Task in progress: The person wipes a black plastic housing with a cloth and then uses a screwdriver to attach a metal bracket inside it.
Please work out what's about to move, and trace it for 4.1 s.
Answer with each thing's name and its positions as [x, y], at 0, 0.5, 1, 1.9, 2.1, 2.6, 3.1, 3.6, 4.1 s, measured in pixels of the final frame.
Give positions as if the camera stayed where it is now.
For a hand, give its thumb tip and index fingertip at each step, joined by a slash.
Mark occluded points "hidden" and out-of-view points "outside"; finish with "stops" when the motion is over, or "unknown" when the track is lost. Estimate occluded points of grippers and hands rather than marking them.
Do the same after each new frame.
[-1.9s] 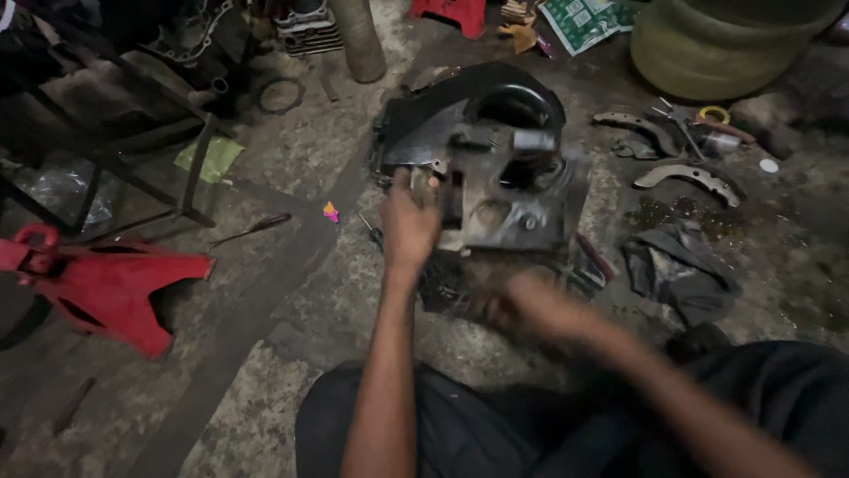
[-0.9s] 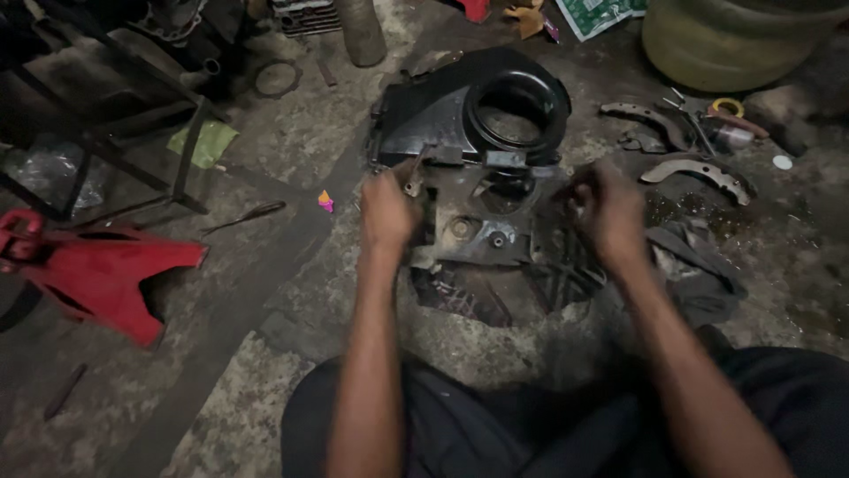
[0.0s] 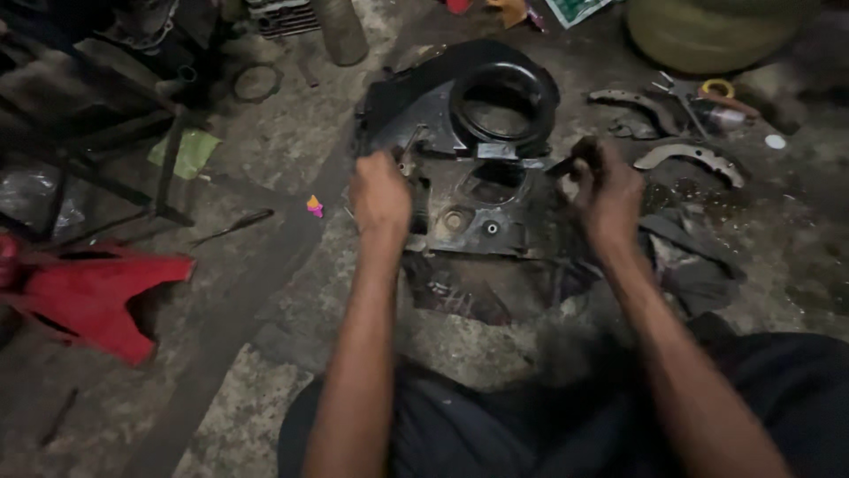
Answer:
dark green-handled screwdriver: [354, 226] [354, 226] [354, 226] [587, 176] [575, 173] [563, 176] [565, 162] [557, 173] [578, 173]
flat metal scraper blade: [561, 167] [558, 198] [515, 257] [449, 349] stops
left hand: [387, 164]/[389, 169] [411, 159]/[407, 149] [423, 156]/[405, 148] [412, 158]/[392, 163] [408, 145]/[397, 153] [387, 151]/[385, 156] stops
right hand: [580, 171]/[576, 164] [562, 196]/[564, 181] [396, 291]/[393, 284] [629, 125]/[616, 157] [600, 137]/[590, 163] [581, 142]/[574, 174] [578, 143]/[569, 178] [584, 147]/[573, 176] [604, 143]/[596, 173]

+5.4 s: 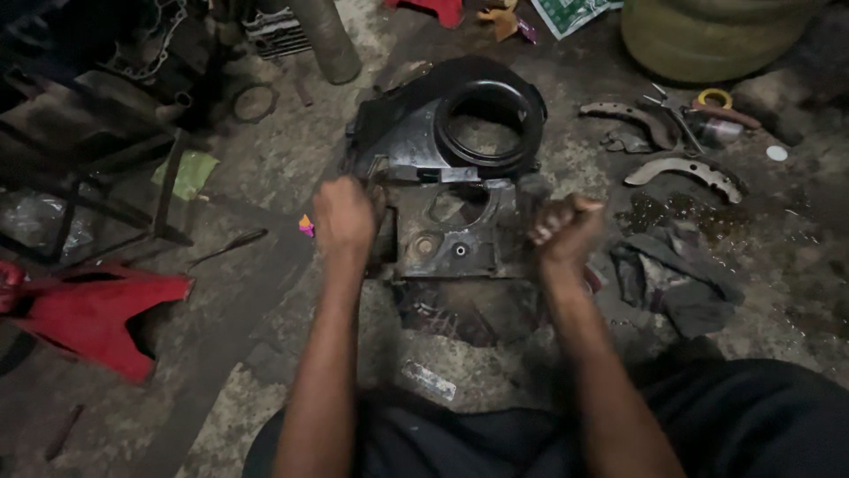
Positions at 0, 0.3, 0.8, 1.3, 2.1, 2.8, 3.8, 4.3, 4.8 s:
dark green-handled screwdriver: [547, 226] [541, 228] [535, 233] [549, 228] [550, 226] [549, 218] [529, 220] [554, 211] [544, 220]
right hand: [590, 192]/[574, 218] [581, 197]/[567, 215] [583, 198]/[557, 223] [581, 202]/[564, 225] [589, 193]/[577, 222] [595, 193]/[572, 211] [570, 182]/[556, 209] [592, 184]/[574, 211] [583, 186]/[571, 212]

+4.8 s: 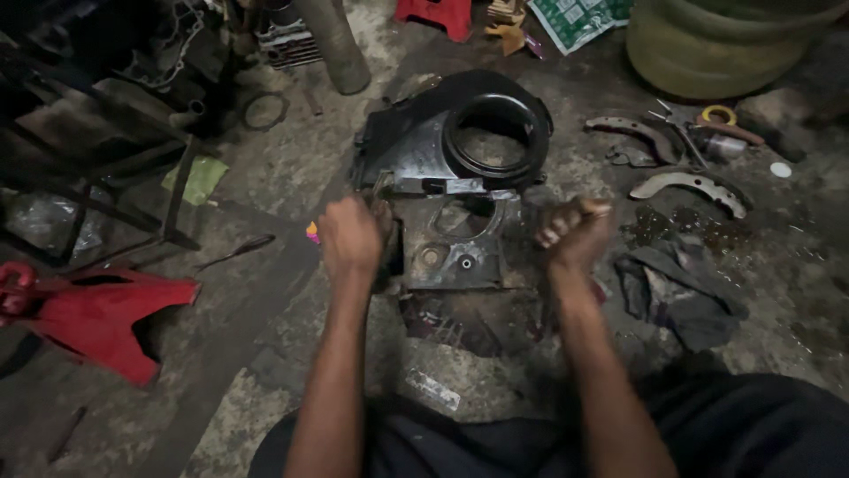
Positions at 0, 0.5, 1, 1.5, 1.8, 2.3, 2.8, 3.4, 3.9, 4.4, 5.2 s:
dark green-handled screwdriver: [553, 228] [539, 229] [551, 197] [539, 211] [538, 201] [547, 194] [534, 204] [507, 214] [543, 201] [520, 212] [495, 213]
left hand: [375, 207]/[361, 215] [379, 201]/[362, 213] [381, 202]/[363, 215] [378, 205]/[367, 203] [379, 208]/[368, 212] [376, 208]/[363, 216] [376, 207]/[366, 211] [374, 207]/[364, 210] [377, 209]/[364, 217] [375, 208]/[366, 207] [411, 223]/[394, 212]
right hand: [593, 195]/[581, 221] [587, 190]/[562, 212] [603, 163]/[579, 193] [576, 174]/[559, 195] [589, 166]/[570, 193] [597, 164]/[566, 192] [576, 172]/[543, 194] [553, 173]/[536, 205] [624, 167]/[584, 197] [574, 175]/[550, 206] [544, 175]/[523, 206]

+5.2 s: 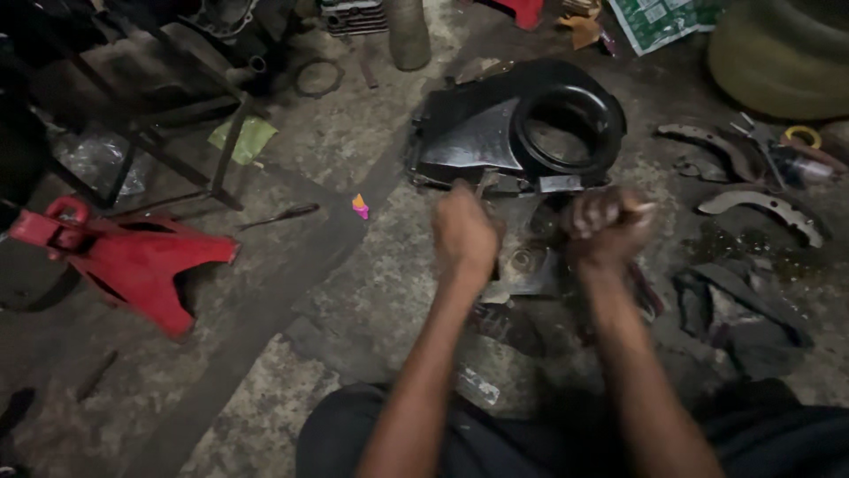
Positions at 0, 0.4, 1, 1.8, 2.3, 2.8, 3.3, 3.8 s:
grey metal bracket plate: [537, 243] [536, 243] [540, 242] [535, 242] [530, 240] [524, 242] [535, 241] [519, 238]
dark green-handled screwdriver: [581, 219] [589, 216] [583, 234] [573, 227] [559, 232] [544, 238] [572, 228] [553, 232]
left hand: [492, 217]/[475, 203] [489, 217]/[474, 205] [484, 207]/[477, 196] [491, 207]/[482, 197] [490, 211]/[486, 194] [484, 203]/[482, 194] [491, 207]/[487, 191] [486, 197]/[477, 190]
right hand: [645, 187]/[616, 217] [650, 185]/[626, 211] [621, 216]/[610, 235] [626, 204]/[603, 231] [607, 210]/[589, 231] [590, 205]/[571, 230] [611, 202]/[602, 232] [554, 215]/[564, 214]

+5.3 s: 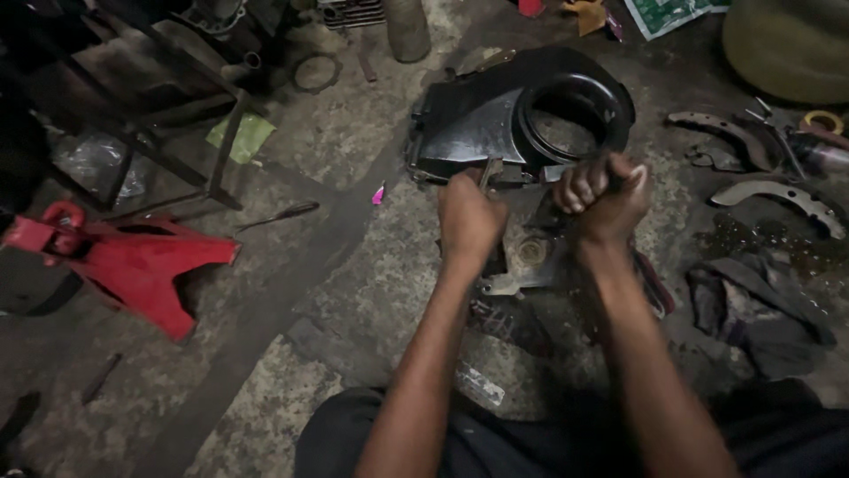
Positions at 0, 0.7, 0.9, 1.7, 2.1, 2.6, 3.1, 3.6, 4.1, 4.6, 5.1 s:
grey metal bracket plate: [547, 235] [540, 231] [545, 234] [554, 237] [557, 231] [557, 226] [568, 226] [556, 218] [550, 219] [565, 216] [571, 235]
dark green-handled screwdriver: [576, 194] [552, 177] [585, 179] [566, 232] [555, 243] [538, 245] [526, 231] [552, 229] [563, 221] [545, 232] [637, 222]
left hand: [492, 198]/[489, 177] [485, 191]/[483, 173] [481, 172]/[478, 171] [487, 177]/[493, 175] [486, 174]/[486, 170] [486, 175]/[485, 176] [488, 175]/[485, 169] [490, 178]/[489, 169] stops
right hand: [626, 157]/[603, 192] [578, 125]/[570, 162] [616, 137]/[599, 158] [563, 232]/[572, 211] [545, 238]/[562, 227] [525, 242]/[531, 223] [524, 230]/[536, 219] [541, 223]/[549, 211] [547, 216]/[554, 210] [541, 221]/[548, 214] [624, 218]/[630, 211]

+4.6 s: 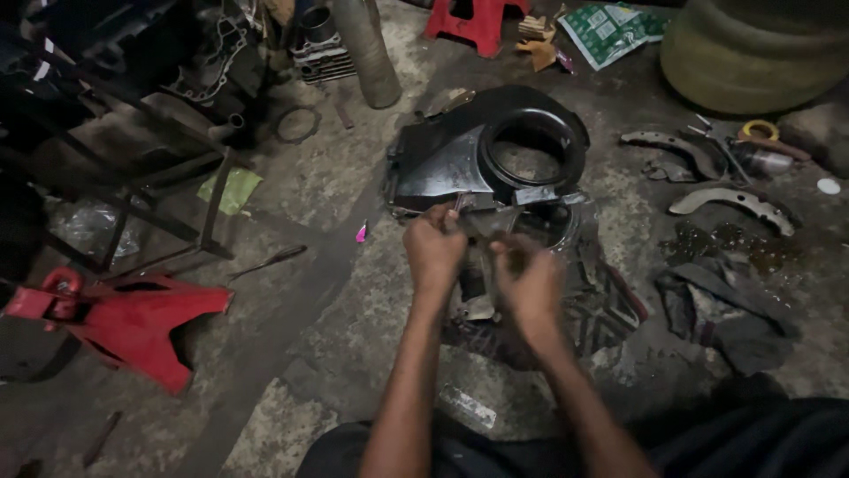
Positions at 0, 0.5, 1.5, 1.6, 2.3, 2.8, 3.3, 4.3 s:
grey metal bracket plate: [520, 239] [529, 255] [531, 250] [531, 251] [532, 248] [525, 254] [517, 258] [526, 258]
dark green-handled screwdriver: [501, 255] [582, 238] [547, 244] [545, 265] [574, 351] [550, 415] stops
flat metal scraper blade: [468, 406] [468, 406] [468, 406] [468, 406] [468, 406] [497, 354] [528, 299] [578, 250]
left hand: [453, 213]/[452, 203] [455, 214]/[453, 205] [457, 212]/[454, 205] [455, 211]/[453, 204] [470, 219]/[460, 204] [459, 225]/[448, 219] [459, 235]/[448, 219] [469, 243]/[456, 229]
right hand: [499, 245]/[506, 238] [573, 236]/[579, 229] [544, 245]/[554, 234] [540, 256]/[552, 247] [556, 380]/[545, 354] [470, 396]/[470, 397] [535, 310]/[526, 310] [584, 248]/[588, 239]

